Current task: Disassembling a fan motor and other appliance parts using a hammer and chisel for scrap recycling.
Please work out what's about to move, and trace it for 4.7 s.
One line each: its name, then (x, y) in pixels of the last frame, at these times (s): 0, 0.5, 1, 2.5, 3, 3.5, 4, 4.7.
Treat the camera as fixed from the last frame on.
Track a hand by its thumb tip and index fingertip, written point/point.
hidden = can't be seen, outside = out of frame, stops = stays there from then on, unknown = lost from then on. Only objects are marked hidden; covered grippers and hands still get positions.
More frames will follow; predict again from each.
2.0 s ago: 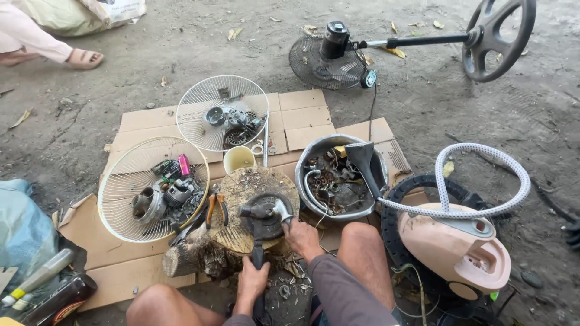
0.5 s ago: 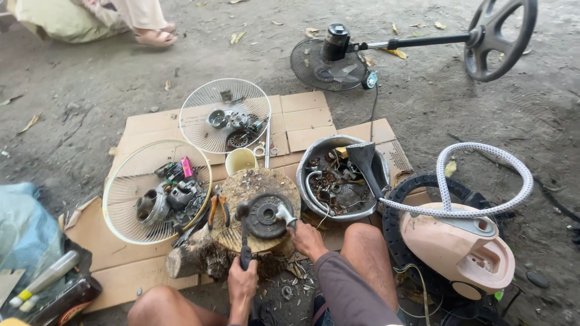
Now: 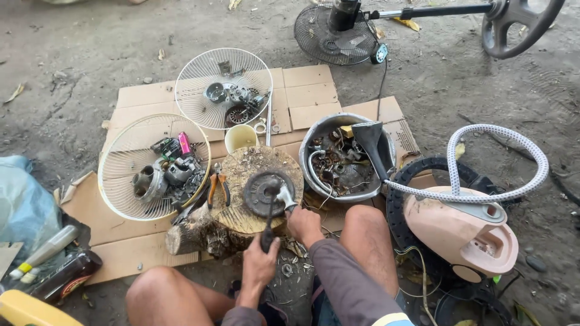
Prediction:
ball-peen hammer: (269, 219) (233, 202) (275, 230) (267, 229) (260, 230) stops
silver metal faucet fitting: (286, 197) (285, 202) (290, 205) (285, 204) (286, 185) (277, 193) (273, 221) (265, 217)
left hand: (276, 241)/(272, 247) (264, 229)/(259, 229) (276, 253)/(275, 259) (272, 253)/(268, 257) (267, 254)/(267, 261) stops
right hand: (288, 212)/(299, 219) (289, 216)/(298, 223) (289, 213)/(297, 219) (288, 217)/(298, 222) (290, 201)/(286, 200) (277, 212)/(268, 202) (266, 232)/(263, 217) (265, 225)/(258, 213)

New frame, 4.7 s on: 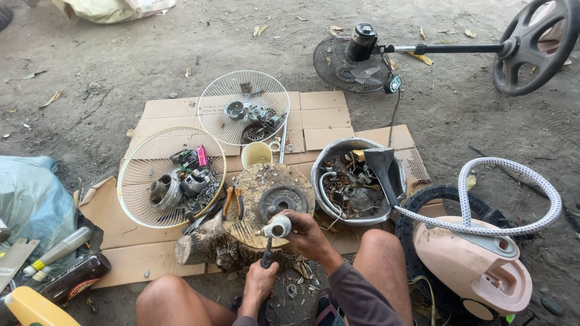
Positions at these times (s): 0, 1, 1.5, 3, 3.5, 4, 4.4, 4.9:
ball-peen hammer: (269, 245) (269, 252) (269, 249) (270, 244) (271, 243) (273, 242) (272, 243) (287, 232)
silver metal faucet fitting: (278, 227) (263, 239) (278, 231) (286, 224) (302, 209) (301, 213) stops
left hand: (273, 265)/(273, 272) (274, 266)/(275, 274) (274, 266)/(273, 273) (275, 266)/(275, 274) (275, 265)/(275, 272) (277, 265)/(278, 272) (279, 266)/(276, 268) (288, 257)/(284, 258)
right hand: (277, 236)/(272, 223) (277, 241)/(269, 226) (279, 238)/(275, 225) (283, 232)/(281, 220) (309, 221)/(308, 229) (306, 227)/(311, 231) stops

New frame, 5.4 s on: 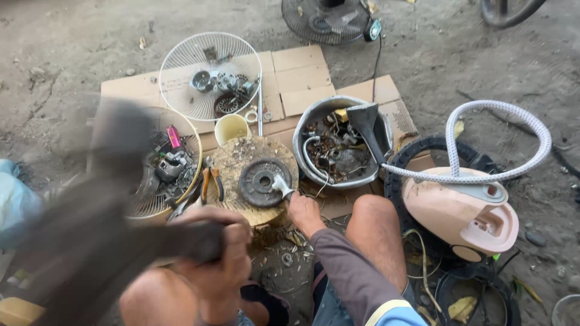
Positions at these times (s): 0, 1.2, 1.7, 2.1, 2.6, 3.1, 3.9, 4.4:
ball-peen hammer: (104, 213) (229, 194) (266, 219) (255, 212) (257, 218) (257, 214) (266, 204) (254, 217)
silver metal faucet fitting: (281, 186) (286, 187) (300, 182) (296, 180) (290, 177) (287, 185) (294, 179) (285, 177)
round black iron weight plate: (266, 182) (266, 182) (266, 182) (266, 182) (266, 182) (266, 182) (266, 182) (255, 193)
left hand: (238, 228)/(224, 218) (259, 226)/(253, 222) (272, 243)/(271, 245) (265, 235)/(261, 239) (261, 243)/(259, 243) (264, 237)/(263, 238) (269, 229)/(267, 230) (260, 240)/(257, 244)
right hand: (289, 200)/(296, 203) (293, 201)/(302, 206) (306, 202)/(309, 204) (301, 194)/(306, 194) (297, 189)/(300, 198) (292, 198)/(299, 202) (296, 192)/(300, 194) (287, 190)/(286, 189)

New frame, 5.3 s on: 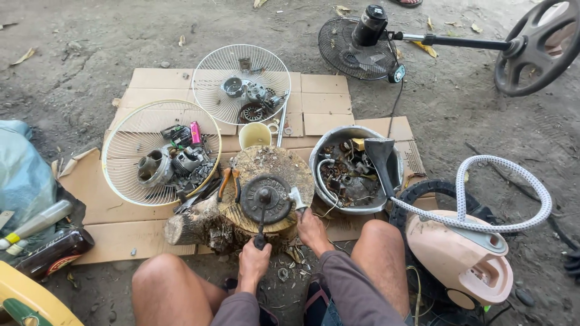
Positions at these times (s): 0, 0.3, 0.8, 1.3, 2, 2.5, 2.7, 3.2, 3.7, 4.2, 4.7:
ball-peen hammer: (262, 222) (261, 222) (261, 221) (269, 219) (203, 293) (258, 229) (266, 226) (263, 204) (268, 223) (275, 221) (209, 277)
silver metal faucet fitting: (296, 198) (292, 195) (287, 200) (286, 201) (284, 203) (288, 205) (287, 204) (287, 204) (287, 195) (291, 198) (291, 200)
left hand: (266, 245)/(265, 248) (265, 245)/(264, 248) (265, 245)/(265, 247) (275, 243)/(274, 244) (270, 234)/(249, 231) (265, 251)/(262, 254) (271, 250)/(271, 253) (278, 234)/(274, 231) (275, 250)/(275, 252) (277, 248)/(275, 251) (263, 230)/(246, 241)

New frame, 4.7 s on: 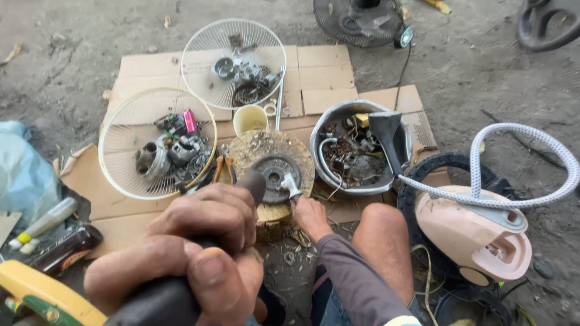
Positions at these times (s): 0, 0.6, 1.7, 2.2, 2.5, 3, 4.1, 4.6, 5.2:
ball-peen hammer: (163, 299) (258, 205) (258, 209) (258, 207) (258, 207) (257, 208) (261, 207) (270, 201) (267, 210)
silver metal faucet fitting: (290, 185) (294, 182) (282, 206) (284, 184) (297, 181) (290, 180) (289, 177) (291, 185) (298, 175)
left hand: (228, 240)/(211, 252) (262, 232)/(261, 233) (265, 233)/(265, 237) (262, 233)/(264, 234) (262, 234)/(263, 235) (262, 233)/(264, 234) (266, 233)/(264, 231) (273, 225)/(270, 229) (274, 236)/(273, 240)
right hand: (293, 202)/(302, 208) (292, 200)/(294, 203) (284, 236)/(281, 235) (290, 207)/(286, 202) (291, 200)/(291, 200) (295, 194)/(298, 198) (300, 196)/(304, 195) (297, 202)/(304, 203) (300, 191)/(302, 198)

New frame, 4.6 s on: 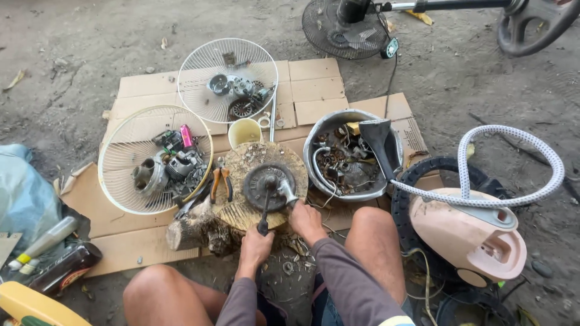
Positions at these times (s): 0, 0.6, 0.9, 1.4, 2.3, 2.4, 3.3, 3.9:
ball-peen hammer: (266, 208) (263, 218) (263, 216) (256, 225) (256, 198) (257, 197) (251, 216) (258, 218)
left hand: (270, 232)/(267, 237) (271, 243)/(270, 247) (271, 243)/(271, 247) (267, 233)/(265, 231) (273, 199)/(273, 199) (273, 200)/(272, 199) (240, 208)/(232, 211) (267, 232)/(267, 227)
right hand: (293, 208)/(300, 209) (295, 197)/(298, 204) (294, 202)/(299, 209) (295, 198)/(300, 207) (292, 205)/(299, 215) (291, 208)/(299, 217) (290, 206)/(297, 209) (290, 214)/(295, 216)

